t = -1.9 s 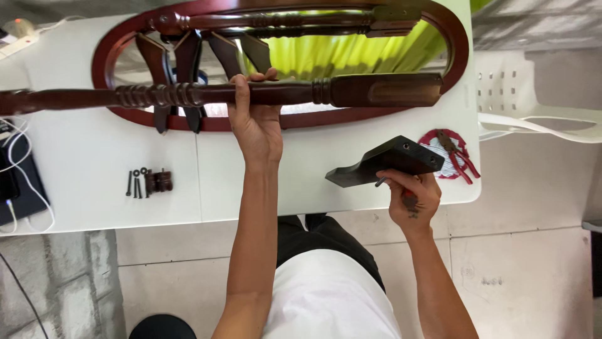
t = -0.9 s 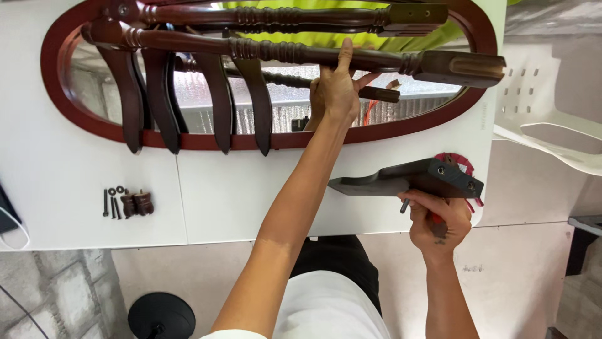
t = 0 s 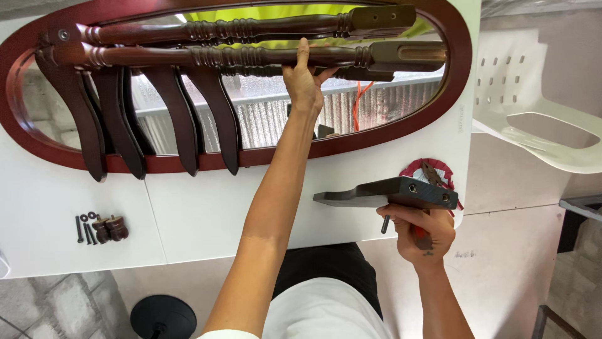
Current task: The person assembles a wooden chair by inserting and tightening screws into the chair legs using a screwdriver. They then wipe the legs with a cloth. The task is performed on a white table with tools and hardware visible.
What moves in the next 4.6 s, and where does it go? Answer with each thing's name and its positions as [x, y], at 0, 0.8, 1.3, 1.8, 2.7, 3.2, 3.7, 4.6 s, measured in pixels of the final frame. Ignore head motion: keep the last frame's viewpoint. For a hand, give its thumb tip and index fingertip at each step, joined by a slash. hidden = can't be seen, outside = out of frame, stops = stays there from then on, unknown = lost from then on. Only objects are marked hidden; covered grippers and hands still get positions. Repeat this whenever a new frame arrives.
turned dark wooden post: [240, 57] [228, 60] [226, 60] [225, 58] [223, 58] [221, 55] [204, 70] [204, 70]
flat dark wooden crossbar: [388, 193] [384, 190] [384, 191] [382, 191] [379, 188] [364, 174] [344, 135] [245, 75]
orange-handled screwdriver: [420, 235] [418, 234] [419, 235] [416, 235] [415, 231] [399, 210] [385, 151] [303, 77]
black bolt: [385, 224] [383, 224] [382, 226] [382, 228] [377, 225] [361, 203] [326, 135] [271, 30]
left hand: [305, 41]/[310, 43] [286, 45]/[289, 50] [285, 45]/[294, 51] [283, 44]/[291, 60] [277, 38]/[293, 60] [276, 40]/[289, 60] [311, 148]/[319, 138] [275, 119]/[245, 108]
right hand: [398, 209]/[385, 207] [393, 209]/[382, 206] [394, 210]/[382, 207] [389, 211]/[380, 209] [385, 208]/[376, 204] [374, 190]/[362, 188] [358, 136]/[348, 138] [275, 47]/[272, 47]

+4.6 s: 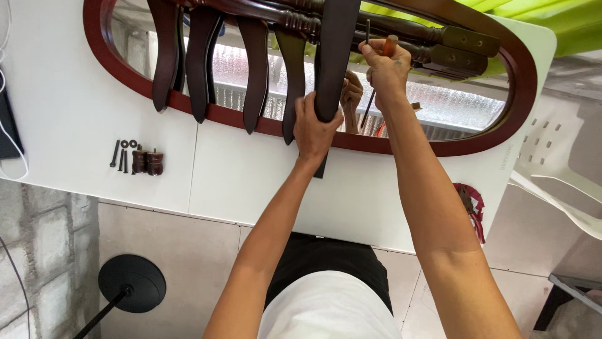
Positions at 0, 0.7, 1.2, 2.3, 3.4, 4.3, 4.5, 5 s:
flat dark wooden crossbar: [332, 61] [335, 44] [333, 42] [368, 83] stops
orange-handled screwdriver: [379, 80] [375, 88] [368, 101] [213, 178] [203, 170] [303, 195] [353, 191] [493, 199]
black bolt: [368, 31] [359, 47] [350, 62] [156, 179] [128, 155] [151, 165] stops
left hand: [341, 110]/[316, 92] [344, 90]/[321, 75] [344, 91]/[316, 71] [188, 176]/[188, 174] [151, 156]/[149, 154] [217, 171]/[215, 159] [261, 174]/[259, 161] [303, 185]/[299, 170]
right hand: [365, 47]/[363, 46] [358, 63]/[355, 59] [352, 77]/[350, 76] [186, 171]/[196, 178] [174, 147]/[182, 150] [293, 171]/[295, 169] [365, 185]/[366, 183] [496, 227]/[496, 223]

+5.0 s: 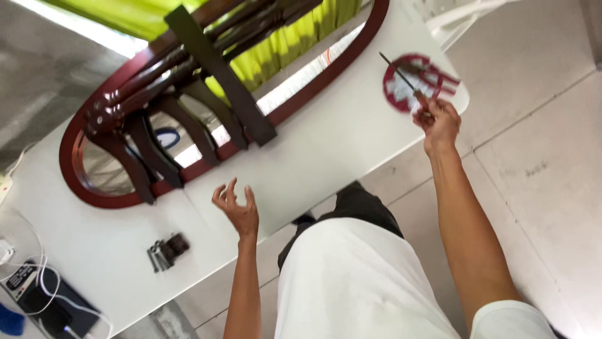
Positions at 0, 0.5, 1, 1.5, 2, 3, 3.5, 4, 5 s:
orange-handled screwdriver: [408, 85] [412, 94] [402, 99] [402, 102] [392, 101] [392, 101] [386, 98] [389, 97] [357, 111]
red-handled pliers: [428, 76] [428, 76] [428, 76] [428, 76] [428, 76] [400, 100] [396, 96] [396, 95] [349, 117]
left hand: [247, 188]/[236, 179] [250, 181]/[238, 173] [239, 178]/[225, 170] [240, 177]/[226, 169] [246, 165]/[233, 155] [254, 178]/[246, 167] [259, 174]/[252, 163] [263, 179]/[260, 168] [267, 181]/[264, 171]
right hand: [431, 103]/[429, 101] [428, 113]/[430, 106] [419, 120]/[421, 110] [408, 128]/[414, 107] [403, 125]/[416, 103] [403, 126]/[410, 102] [395, 121]/[401, 111] [394, 120]/[404, 118] [363, 125]/[367, 125]

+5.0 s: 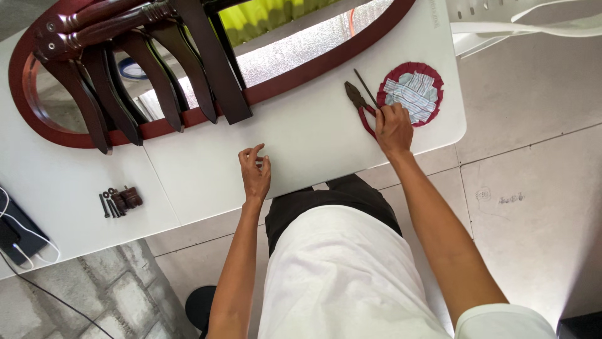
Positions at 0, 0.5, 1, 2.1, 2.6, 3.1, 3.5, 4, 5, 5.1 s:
flat dark wooden crossbar: [209, 47] [209, 47] [209, 47] [209, 47] [209, 47] [209, 47] [209, 47] [225, 36] [197, 38] [199, 43]
orange-handled screwdriver: [373, 100] [370, 103] [383, 124] stops
red-handled pliers: [363, 108] [362, 130] stops
round red and striped cloth: [411, 93] [411, 93] [411, 93] [386, 87] [333, 95] [236, 132] [224, 128] [244, 97] [183, 37] [142, 49]
left hand: [266, 158]/[264, 147] [265, 158]/[260, 143] [259, 148]/[251, 132] [246, 171]/[231, 162] [246, 149]/[229, 136] [237, 138]/[222, 123] [259, 128]/[228, 105] [252, 76]/[237, 69] [257, 97]/[223, 86] [263, 108]/[219, 89]
right hand: [377, 111]/[382, 112] [372, 115]/[376, 117] [390, 98]/[399, 89] [377, 53]/[388, 23] [348, 66]/[348, 49] [288, 93]/[269, 81] [286, 89]/[265, 81] [298, 75]/[276, 68] [243, 38]/[257, 12] [208, 51]/[232, 15]

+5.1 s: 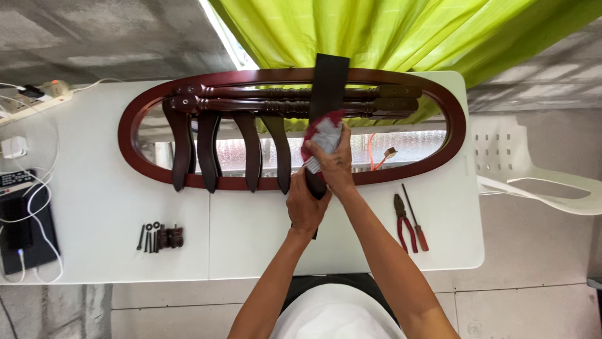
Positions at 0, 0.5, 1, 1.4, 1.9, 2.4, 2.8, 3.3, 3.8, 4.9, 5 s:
flat dark wooden crossbar: [323, 137] [303, 178] [284, 168] [295, 195] [300, 188] [309, 216] [325, 236] [326, 239] [341, 211] [329, 183] [327, 177]
round red and striped cloth: [323, 139] [347, 77] [308, 141] [341, 112] [328, 143] [361, 116] [403, 106] [375, 141] [424, 110] [351, 150] [341, 157]
left hand: [329, 187]/[304, 164] [320, 205]/[298, 177] [314, 190]/[285, 163] [319, 205]/[297, 176] [324, 200]/[301, 170] [331, 216]/[310, 184] [347, 232]/[339, 197] [335, 224]/[348, 200] [319, 226]/[346, 220] [320, 184]/[319, 199] [316, 180]/[318, 198]
right hand: [312, 139]/[333, 122] [330, 67]/[347, 59] [292, 140]/[304, 129] [329, 104]/[338, 94] [318, 138]/[324, 128] [351, 107]/[354, 97] [426, 78]/[383, 83] [401, 119]/[375, 102] [424, 97]/[405, 85] [336, 145]/[330, 136] [328, 155]/[322, 146]

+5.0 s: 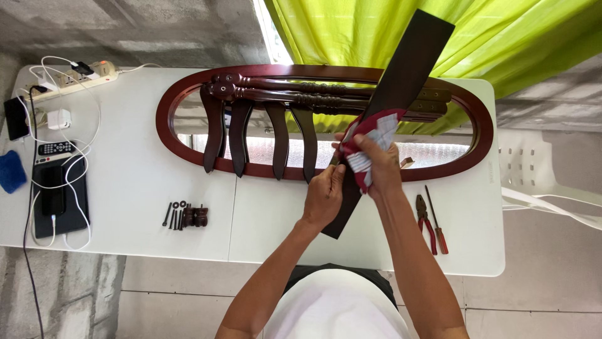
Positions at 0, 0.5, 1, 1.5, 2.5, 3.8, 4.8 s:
flat dark wooden crossbar: [378, 127] [388, 130] [399, 133] [387, 131] [406, 105] [374, 103] [321, 88]
round red and striped cloth: [371, 141] [384, 135] [422, 111] [397, 131] [404, 120] [377, 108] [344, 168]
left hand: [342, 165]/[340, 184] [346, 165]/[339, 188] [350, 169]/[354, 195] [348, 167]/[359, 194] [363, 202]/[363, 185] [333, 137]/[342, 125] [298, 16]/[323, 16]
right hand: [359, 138]/[353, 130] [371, 128]/[367, 117] [408, 106]/[402, 78] [387, 131]/[381, 106] [384, 110]/[400, 103] [364, 101]/[360, 98] [331, 178]/[322, 163]

